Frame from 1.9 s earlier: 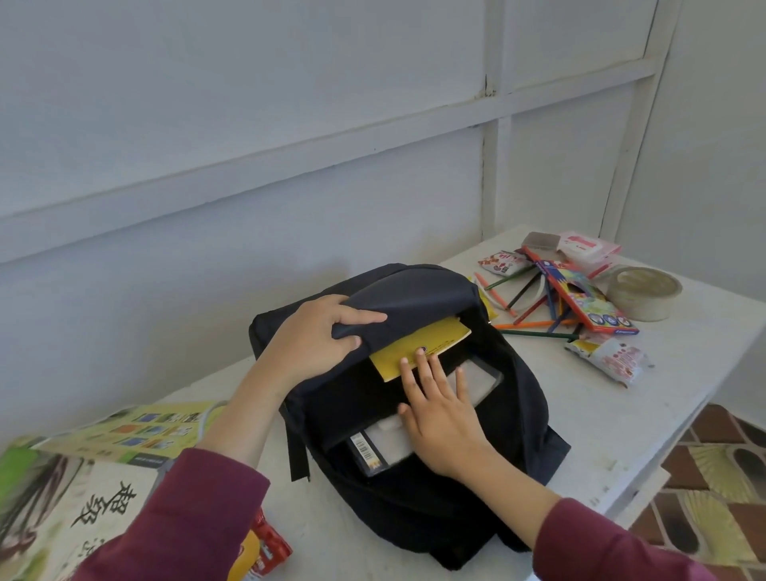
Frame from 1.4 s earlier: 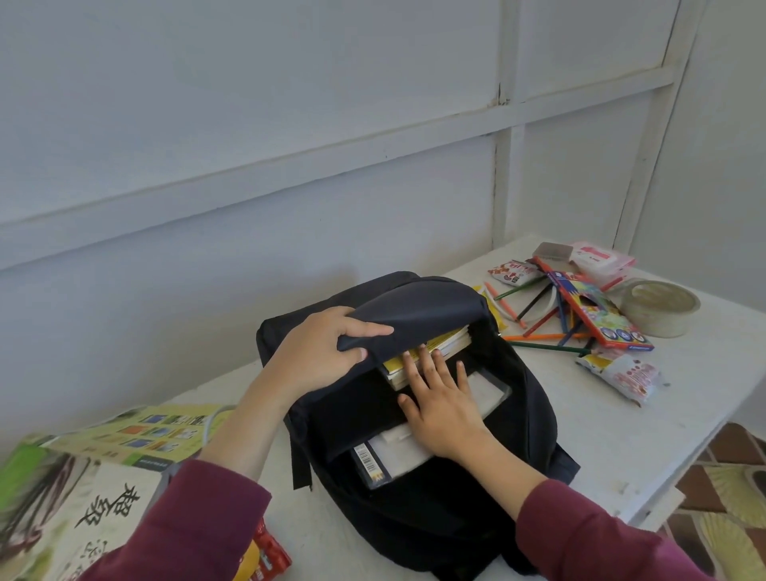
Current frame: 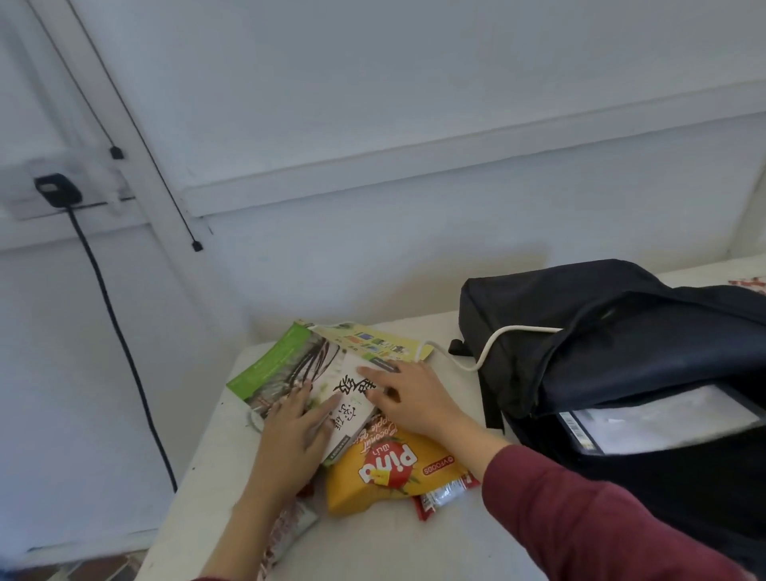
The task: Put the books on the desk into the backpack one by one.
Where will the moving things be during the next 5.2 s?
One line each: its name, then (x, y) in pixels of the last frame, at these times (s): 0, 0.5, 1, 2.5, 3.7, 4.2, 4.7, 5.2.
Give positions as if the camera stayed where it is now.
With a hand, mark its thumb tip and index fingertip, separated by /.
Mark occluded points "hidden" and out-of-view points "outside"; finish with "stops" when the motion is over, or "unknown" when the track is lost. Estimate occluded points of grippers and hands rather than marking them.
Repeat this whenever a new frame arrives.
green and white book with Chinese title: (314, 386) (316, 363) (375, 322) outside outside outside (718, 357) (692, 336)
black backpack: (628, 383) (628, 383) (628, 383) (705, 406) (665, 391) (718, 396) (734, 394) (732, 381)
left hand: (329, 417)/(339, 389) (304, 405)/(320, 381) (327, 341)/(327, 327) (678, 436)/(718, 396) (632, 390)/(673, 352) (636, 297)/(712, 284) (639, 288)/(710, 275) (640, 295)/(707, 279)
right hand: (365, 385)/(358, 361) (365, 329)/(338, 303) (442, 259)/(424, 218) outside outside outside (764, 389)/(757, 338) (663, 353)/(697, 316)

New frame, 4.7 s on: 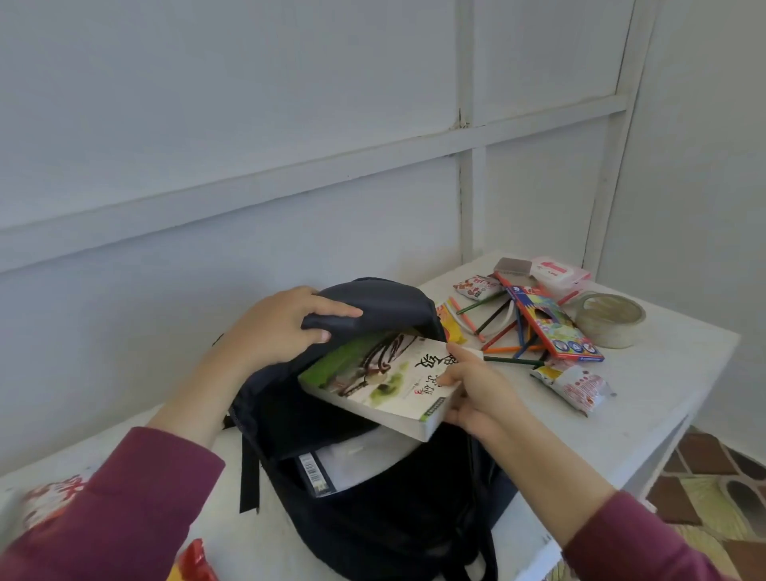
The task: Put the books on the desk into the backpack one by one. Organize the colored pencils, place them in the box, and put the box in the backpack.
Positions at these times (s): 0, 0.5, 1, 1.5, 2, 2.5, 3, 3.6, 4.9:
green and white book with Chinese title: (389, 377) (379, 364) (377, 359) (376, 356) (377, 358) (375, 360) (383, 366) hidden hidden
pink pack of wet wipes: (560, 276) (560, 276) (560, 276) (560, 276) (560, 276) (560, 276) (560, 276) (560, 276) (569, 250)
left hand: (331, 327)/(365, 308) (332, 333)/(365, 311) (333, 333)/(368, 311) (332, 334)/(369, 310) (332, 346)/(374, 327) (323, 351)/(369, 332) (342, 369)/(372, 342) (510, 340)/(514, 328) (532, 393)/(532, 368)
right hand: (438, 388)/(437, 342) (376, 376)/(400, 333) (354, 416)/(357, 393) (358, 416)/(349, 375) (390, 402)/(383, 352) (388, 400)/(384, 355) (402, 389)/(396, 350) (561, 290)/(552, 297) (573, 265)/(577, 248)

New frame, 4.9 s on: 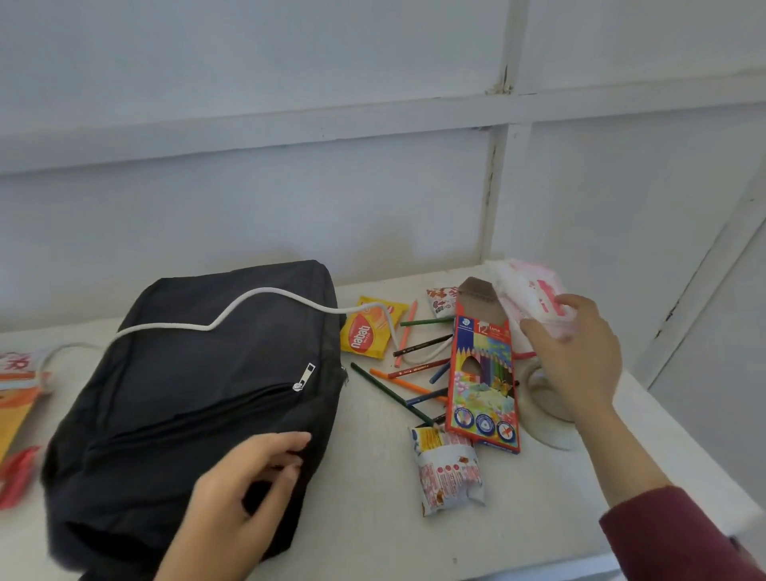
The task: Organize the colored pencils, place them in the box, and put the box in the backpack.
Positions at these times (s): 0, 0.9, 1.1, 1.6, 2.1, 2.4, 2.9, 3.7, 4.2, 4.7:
black backpack: (203, 413) (190, 421) (202, 418) (179, 423) (174, 425) (167, 429) (132, 435) (90, 439) (80, 439) (45, 433)
pink pack of wet wipes: (535, 297) (373, 461) (360, 467) (360, 468) (347, 471) (263, 460) (117, 431) (128, 373) (141, 350) (151, 339)
left hand: (301, 470)/(318, 441) (173, 412)/(207, 387) (169, 474)/(199, 389) (161, 370)/(188, 326) (134, 375)/(173, 367) (121, 401)/(144, 355) (99, 338)/(115, 303) (87, 329)/(107, 294) (86, 314)/(103, 281) (75, 310)/(95, 279)
right hand: (526, 320)/(553, 297) (351, 514)/(399, 471) (333, 515)/(393, 478) (333, 511)/(393, 486) (319, 512)/(375, 472) (244, 512)/(301, 463) (114, 451)/(146, 417) (84, 431)/(126, 377) (94, 416)/(134, 366) (111, 383)/(147, 353)

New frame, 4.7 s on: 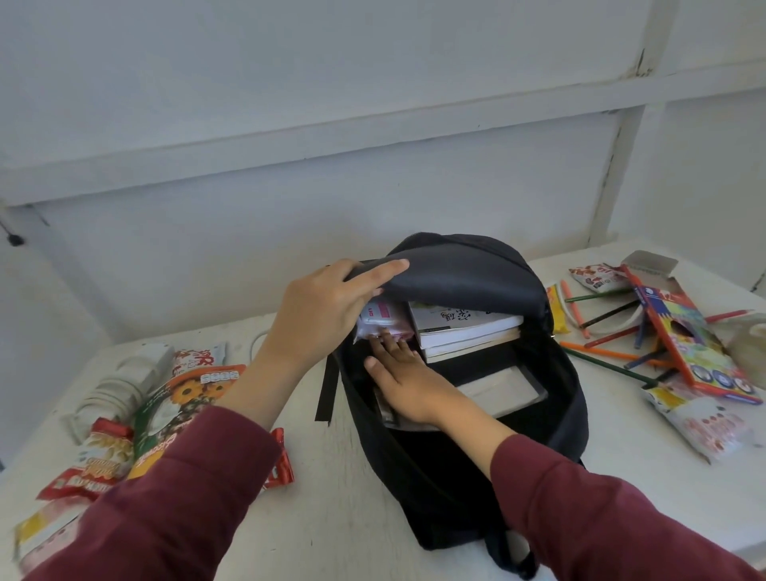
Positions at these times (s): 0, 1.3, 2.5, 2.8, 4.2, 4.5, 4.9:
black backpack: (462, 381) (430, 402) (430, 402) (430, 402) (433, 393) stops
pink pack of wet wipes: (383, 319) hidden hidden hidden hidden hidden (388, 345)
yellow Pina biscuit pouch: (180, 407) (183, 445) (447, 397) (533, 409) (610, 448) (574, 466) (527, 454)
left hand: (370, 286)/(398, 254) (163, 501)/(157, 478) (365, 394)/(373, 381) (431, 439)/(429, 464) (391, 351)/(410, 365) (394, 388)/(413, 358) (382, 325)/(403, 311)
right hand: (365, 360)/(369, 334) (227, 422)/(227, 412) (487, 408)/(480, 353) (573, 419)/(563, 360) (678, 487)/(619, 392) (625, 485)/(579, 406) (566, 452)/(540, 388)

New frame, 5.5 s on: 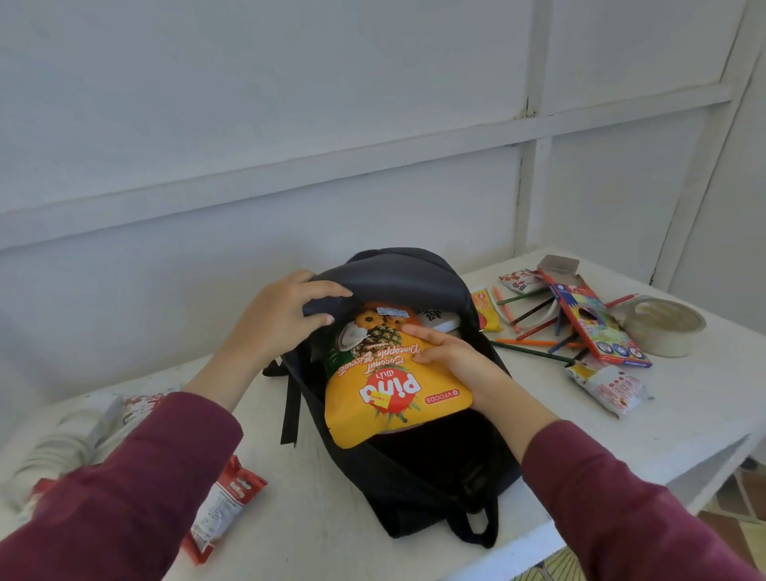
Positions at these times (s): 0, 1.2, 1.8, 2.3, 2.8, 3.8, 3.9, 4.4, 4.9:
black backpack: (401, 383) (403, 387) (406, 389) (400, 393) (386, 392) stops
yellow Pina biscuit pouch: (385, 377) (353, 351) (342, 342) (353, 343) hidden hidden hidden hidden hidden
red colored pencil box: (594, 320) (594, 320) (594, 320) (594, 320) (594, 320) (583, 306) (582, 299) (625, 331) (660, 374)
left hand: (330, 314)/(349, 288) (328, 324)/(350, 300) (327, 330)/(353, 306) (337, 327)/(353, 305) (500, 316)/(493, 326) (611, 393)/(589, 361) (601, 393)/(595, 352) (632, 324)/(560, 300) (715, 422)/(637, 348)
right hand: (410, 359)/(400, 329) (383, 344)/(393, 322) (350, 342)/(349, 321) (376, 373)/(375, 344) (564, 331)/(550, 330) (593, 275)/(584, 253) (601, 266)/(590, 244) (661, 318)/(656, 286) (727, 319)/(728, 284)

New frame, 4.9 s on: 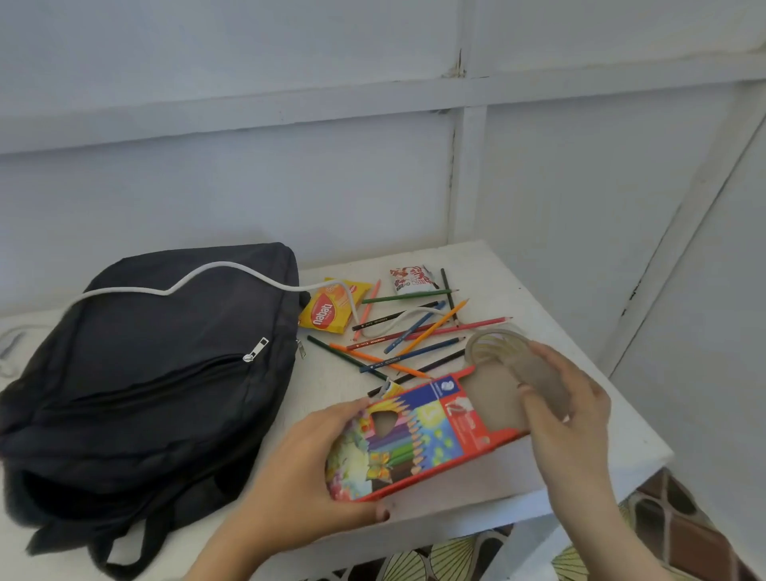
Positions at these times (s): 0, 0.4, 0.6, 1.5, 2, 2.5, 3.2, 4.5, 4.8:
red colored pencil box: (425, 434) (411, 481) (412, 489) (390, 439) (389, 440) (390, 443) (393, 450) stops
dark green pencil: (345, 357) (345, 357) (345, 357) (345, 357) (345, 357) (345, 357) (350, 354) (416, 336) (450, 352)
orange pencil: (378, 361) (378, 361) (378, 361) (378, 361) (378, 361) (378, 361) (416, 354) (523, 387) (520, 396)
left hand: (395, 521)/(381, 401) outside/(387, 460) outside/(387, 470) (366, 492)/(369, 423) (368, 490)/(370, 425) (367, 494)/(367, 430) (331, 353)/(353, 327) (412, 341)/(428, 325) (444, 361)/(457, 343)
right hand: (523, 384)/(524, 342) (521, 435)/(494, 428) (511, 431)/(492, 426) (485, 421)/(473, 399) (469, 424)/(449, 403) (479, 423)/(468, 395) (425, 335)/(416, 336) (579, 340)/(586, 330) (581, 351)/(589, 340)

